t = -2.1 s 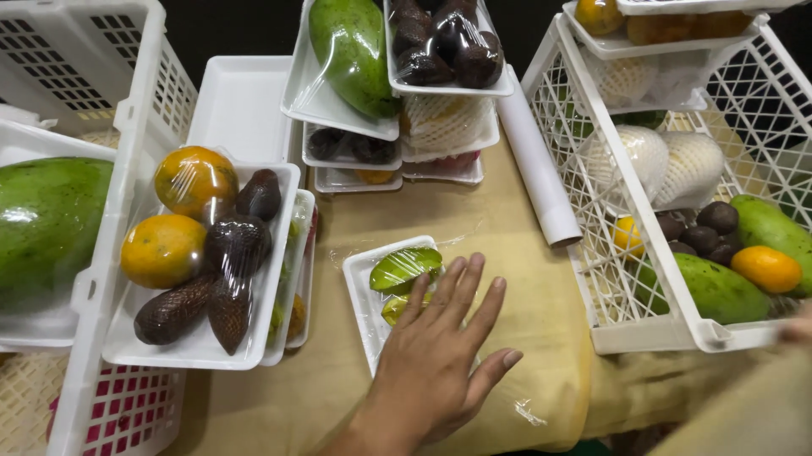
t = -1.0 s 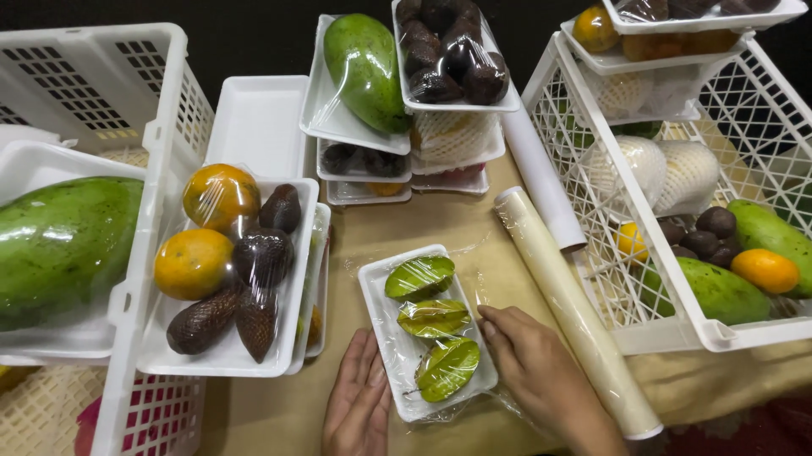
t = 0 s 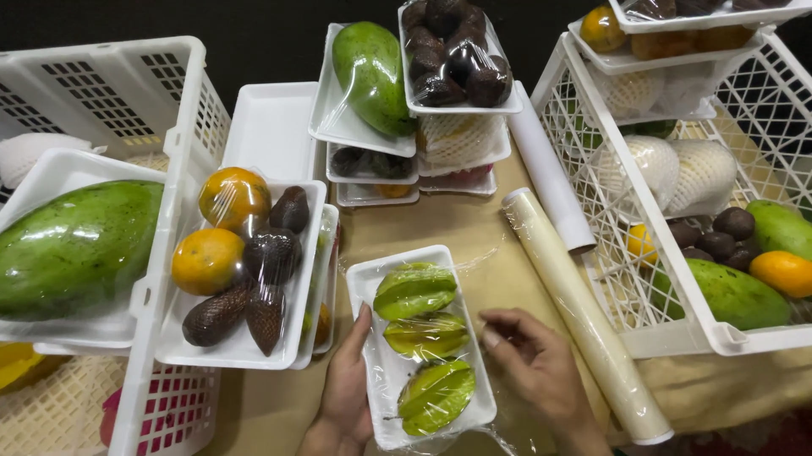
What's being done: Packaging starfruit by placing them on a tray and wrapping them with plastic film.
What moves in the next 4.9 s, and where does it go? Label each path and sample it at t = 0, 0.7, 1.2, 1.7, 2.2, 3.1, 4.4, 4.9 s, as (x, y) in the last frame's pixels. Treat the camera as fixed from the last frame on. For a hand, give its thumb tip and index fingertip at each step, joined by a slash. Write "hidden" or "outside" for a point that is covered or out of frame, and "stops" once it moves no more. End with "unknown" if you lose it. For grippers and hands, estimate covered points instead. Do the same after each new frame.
white tray of starfruit in plastic film: (421, 343) (426, 350) (412, 345) (404, 339) (410, 311) (415, 280) (409, 299) (404, 291)
left hand: (372, 303)/(428, 291) (382, 311)/(433, 298) (375, 309)/(433, 296) (360, 304)/(410, 286) (361, 282)/(412, 256) (362, 275)/(399, 244) (380, 274)/(419, 249) (375, 271)/(414, 245)
right hand: (490, 334)/(485, 311) (527, 262)/(522, 280) (533, 295)/(479, 307) (530, 322)/(527, 337) (538, 371)/(520, 349) (508, 373)/(511, 345) (483, 398)/(479, 391) (489, 404)/(491, 405)

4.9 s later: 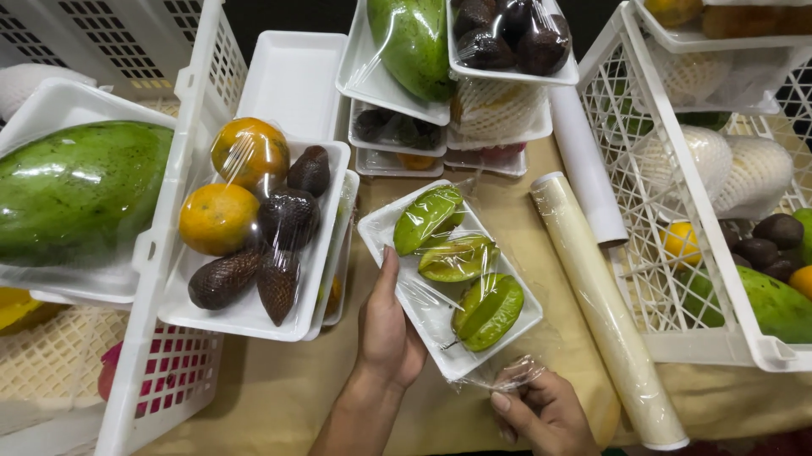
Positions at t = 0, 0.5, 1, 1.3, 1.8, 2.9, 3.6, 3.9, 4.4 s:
white tray of starfruit in plastic film: (449, 279) (450, 274) (444, 272) (445, 274) (467, 288) (446, 313) (461, 324) (465, 325) (456, 321)
left hand: (391, 247)/(433, 223) (391, 249)/(432, 224) (384, 249)/(426, 221) (383, 249)/(422, 221) (404, 260)/(441, 239) (390, 276)/(438, 254) (399, 275)/(457, 262) (407, 279)/(470, 266) (391, 280)/(440, 257)
right hand: (496, 393)/(498, 395) (469, 384)/(469, 390) (485, 394)/(489, 370) (494, 384)/(494, 388) (484, 383)/(481, 380) (517, 304)/(509, 315) (511, 310)/(500, 316) (489, 330)/(480, 297) (535, 320)/(555, 305)

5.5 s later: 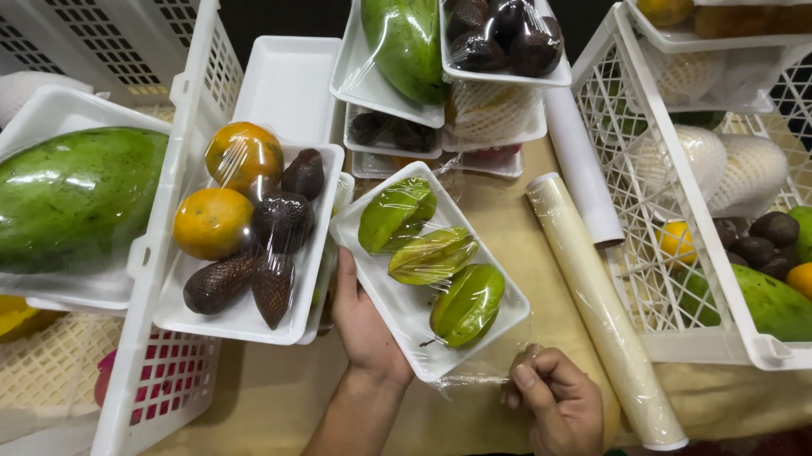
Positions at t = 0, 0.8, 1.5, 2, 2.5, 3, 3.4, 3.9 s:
white tray of starfruit in plastic film: (429, 270) (474, 291) (464, 294) (455, 291) (493, 309) (464, 299) (457, 308) (468, 326)
left hand: (346, 246)/(398, 210) (398, 252)/(459, 227) (389, 256)/(446, 228) (371, 263)/(425, 226) (412, 285)/(467, 248) (384, 278)/(440, 240) (384, 284)/(441, 250) (400, 290)/(469, 268)
right hand: (521, 367)/(522, 387) (502, 348)/(506, 316) (584, 339)/(537, 333) (554, 330)/(544, 337) (542, 331)/(558, 325) (607, 340)/(589, 315) (591, 346)/(547, 310) (534, 304)/(512, 313)

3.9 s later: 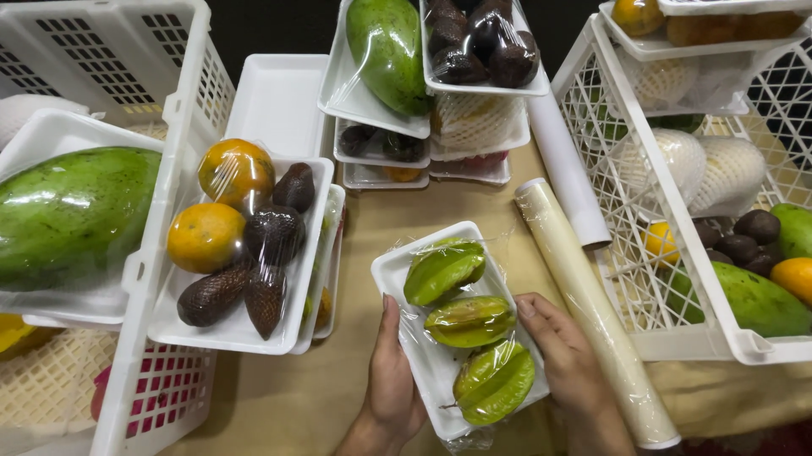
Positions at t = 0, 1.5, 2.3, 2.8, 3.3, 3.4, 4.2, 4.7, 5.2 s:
white tray of starfruit in plastic film: (459, 329) (454, 335) (456, 347) (454, 365) (446, 366) (447, 365) (461, 380) (483, 376) (489, 379)
left hand: (391, 296)/(459, 273) (383, 303)/(453, 290) (401, 313)/(462, 304) (411, 327)/(467, 314) (404, 329)/(452, 320) (405, 330)/(453, 321) (416, 350)/(465, 348) (437, 340)/(488, 336) (440, 345)/(493, 332)
right hand: (524, 306)/(503, 316) (528, 295)/(525, 310) (514, 316)/(545, 286) (512, 301)/(503, 282) (521, 312)/(506, 314) (520, 304)/(511, 310) (564, 243)/(564, 245) (510, 242)/(510, 249) (495, 270)/(522, 239)

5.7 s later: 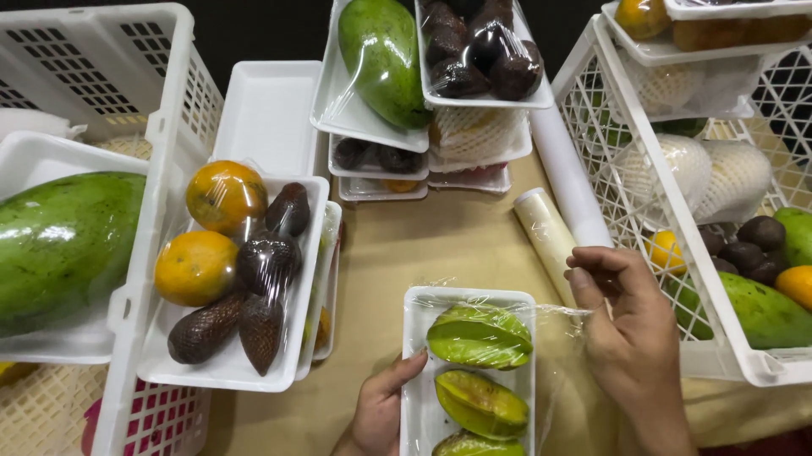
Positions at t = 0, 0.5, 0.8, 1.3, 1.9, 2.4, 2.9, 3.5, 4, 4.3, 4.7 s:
white tray of starfruit in plastic film: (468, 386) (449, 378) (451, 365) (456, 359) (447, 364) (452, 378) (454, 386) (452, 382) (436, 372) (458, 371) (462, 363)
left hand: (425, 355)/(465, 338) (401, 341)/(440, 322) (402, 329)/(438, 316) (412, 321)/(455, 311) (410, 313)/(453, 298) (418, 326)/(458, 314) (420, 341)/(459, 329) (416, 329)/(426, 297) (390, 315)/(405, 272) (415, 317)/(426, 286) (394, 291)/(423, 285)
right hand: (577, 274)/(577, 255) (534, 300)/(534, 283) (523, 283)/(524, 272) (490, 302)/(498, 273) (429, 268)/(440, 274) (427, 237)/(437, 252) (423, 282)/(435, 294) (435, 301)/(451, 290) (504, 237)/(458, 245) (522, 302)/(490, 281) (516, 309)/(488, 284)

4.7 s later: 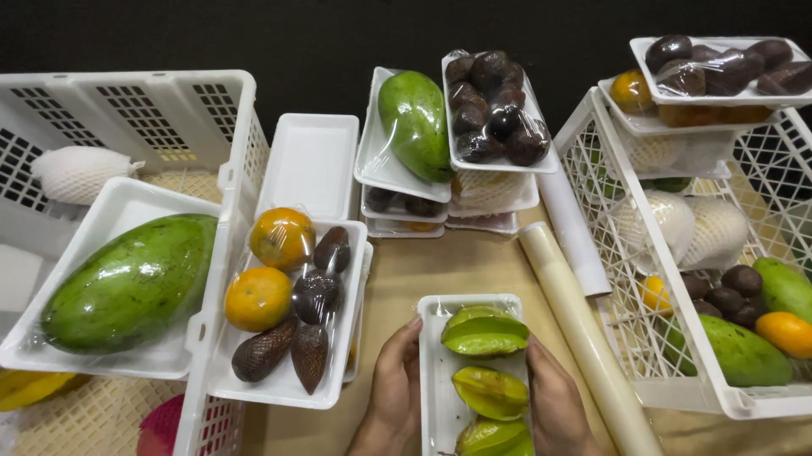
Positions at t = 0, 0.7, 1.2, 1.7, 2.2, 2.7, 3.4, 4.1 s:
white tray of starfruit in plastic film: (477, 384) (488, 369) (492, 371) (501, 405) (457, 322) (453, 320) (467, 322) (462, 320)
left hand: (420, 317)/(444, 313) (426, 305)/(432, 301) (417, 305)/(443, 294) (455, 346)/(476, 345) (375, 312)/(393, 290) (373, 310)/(402, 293) (378, 312)/(418, 295) (379, 322)/(416, 296)
right hand: (526, 337)/(500, 313) (538, 332)/(518, 310) (529, 324)/(498, 309) (499, 343)/(478, 345) (571, 309)/(541, 290) (534, 305)/(532, 299) (542, 302)/(544, 296) (581, 324)/(534, 283)

